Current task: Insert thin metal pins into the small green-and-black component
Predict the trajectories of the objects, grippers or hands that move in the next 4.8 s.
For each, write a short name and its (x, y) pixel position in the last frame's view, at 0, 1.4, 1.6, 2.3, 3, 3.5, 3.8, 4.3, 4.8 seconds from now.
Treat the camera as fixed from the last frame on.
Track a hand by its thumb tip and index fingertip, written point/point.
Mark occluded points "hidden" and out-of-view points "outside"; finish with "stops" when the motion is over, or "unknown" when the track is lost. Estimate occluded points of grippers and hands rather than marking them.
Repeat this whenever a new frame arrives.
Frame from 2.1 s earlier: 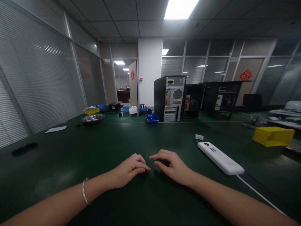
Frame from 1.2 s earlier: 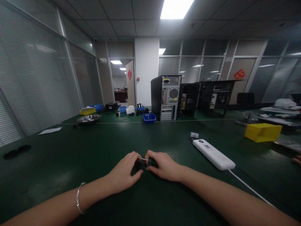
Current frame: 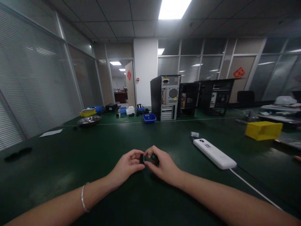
small black plastic housing: (142, 159) (143, 159) (144, 158) (144, 156) (144, 156) (137, 152) (137, 154) (136, 155) (138, 157)
small green circuit board: (144, 159) hidden hidden hidden (144, 158) (137, 153) (137, 154) hidden hidden
left hand: (145, 167)/(145, 155) (143, 161)/(149, 158) (144, 162)/(147, 156) (143, 157)/(144, 152) (143, 158)/(144, 153) (135, 153)/(139, 150) (135, 154)/(138, 151) (136, 156)/(138, 154) (137, 154)/(138, 150)
right hand: (147, 164)/(148, 159) (148, 164)/(147, 161) (148, 162)/(147, 158) (143, 158)/(145, 155) (144, 159)/(146, 156) (146, 158)/(144, 152) (148, 163)/(140, 157) stops

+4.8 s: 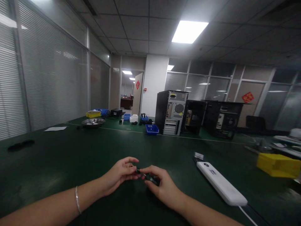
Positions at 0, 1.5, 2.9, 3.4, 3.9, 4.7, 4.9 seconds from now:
small black plastic housing: (137, 171) (138, 168) (139, 170) (137, 188) (138, 187) (141, 180) (141, 179)
left hand: (137, 168)/(139, 163) (137, 169)/(141, 166) (139, 167)/(141, 165) (140, 183)/(145, 183) (144, 205)/(140, 185) (144, 194)/(146, 178) (144, 192)/(145, 177)
right hand: (146, 182)/(139, 171) (147, 180)/(141, 170) (147, 179)/(141, 169) (147, 175)/(143, 167) (147, 189)/(145, 178) (145, 188)/(144, 180) (145, 184)/(145, 178)

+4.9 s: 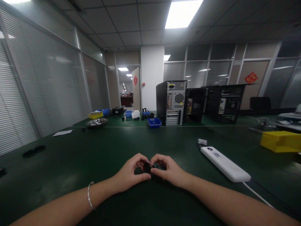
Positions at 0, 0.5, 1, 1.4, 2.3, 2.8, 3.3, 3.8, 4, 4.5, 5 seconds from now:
small black plastic housing: (147, 168) (147, 168) (147, 168) (148, 168) (148, 166) (147, 168) (147, 164) (144, 162) (143, 162) (144, 163) (147, 160)
left hand: (151, 178)/(150, 165) (152, 178)/(150, 165) (151, 182)/(150, 161) (151, 180)/(151, 164) (151, 176)/(151, 162) (150, 177)/(151, 163) (151, 170)/(153, 162) (146, 162)/(150, 157) (144, 162)/(148, 158) (146, 162)/(150, 159) (145, 161)/(150, 156)

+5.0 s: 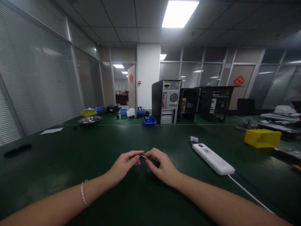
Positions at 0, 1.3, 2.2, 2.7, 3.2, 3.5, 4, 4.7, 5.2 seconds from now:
green-and-black screwdriver: (150, 160) (151, 161) (151, 158) (151, 160) (151, 162) (152, 158) (133, 208) (135, 197) (136, 190)
small green circuit board: hidden hidden (137, 152) (132, 170) (125, 196) (120, 218) stops
right hand: (148, 161)/(144, 159) (147, 163)/(143, 160) (147, 160)/(143, 156) (147, 161)/(142, 159) (146, 162)/(143, 160) (146, 161)/(144, 159) outside/(116, 212) (124, 225)/(117, 218) (132, 198)/(128, 194)

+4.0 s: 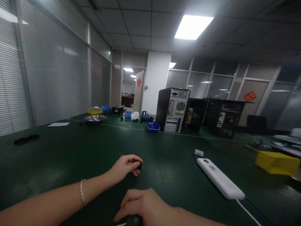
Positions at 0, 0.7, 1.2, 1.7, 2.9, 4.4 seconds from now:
green-and-black screwdriver: (132, 221) (134, 209) (136, 201) (156, 173) (157, 168) (151, 173)
small green circuit board: outside outside outside outside (146, 169) hidden
left hand: (142, 164)/(143, 163) (142, 164)/(144, 164) (142, 164)/(144, 164) (140, 159)/(141, 157) (145, 171)/(148, 157) (144, 166)/(149, 162)
right hand: outside/(114, 223) outside (132, 210)/(128, 204) (154, 182)/(147, 177) (147, 175)/(147, 168) (144, 177)/(140, 164)

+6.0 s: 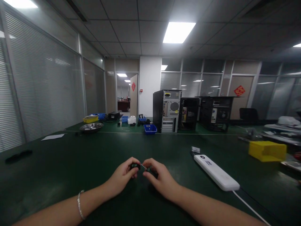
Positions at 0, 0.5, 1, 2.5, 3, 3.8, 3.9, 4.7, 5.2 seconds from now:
green-and-black screwdriver: (149, 170) (149, 173) (149, 173) (150, 174) (151, 173) (152, 176) (152, 176) (151, 175) (151, 171)
small black plastic housing: (135, 166) (135, 168) (134, 168) (140, 170) (139, 168) (141, 172) (141, 173) (138, 167) (138, 169)
small green circuit board: (135, 166) (135, 167) (134, 168) (140, 170) (139, 168) hidden hidden hidden (136, 166)
left hand: (139, 169)/(141, 167) (138, 171)/(142, 167) (138, 172)/(141, 167) (140, 172)/(143, 167) (138, 166)/(142, 166) (140, 170)/(143, 169) (140, 170)/(143, 169) (140, 168)/(138, 160) (141, 168)/(139, 161)
right hand: (145, 175)/(141, 170) (145, 177)/(141, 172) (145, 177)/(141, 172) (146, 175)/(142, 176) (146, 173)/(143, 176) (147, 175)/(144, 180) (146, 175)/(144, 180) (146, 175)/(143, 179) (147, 171)/(145, 176)

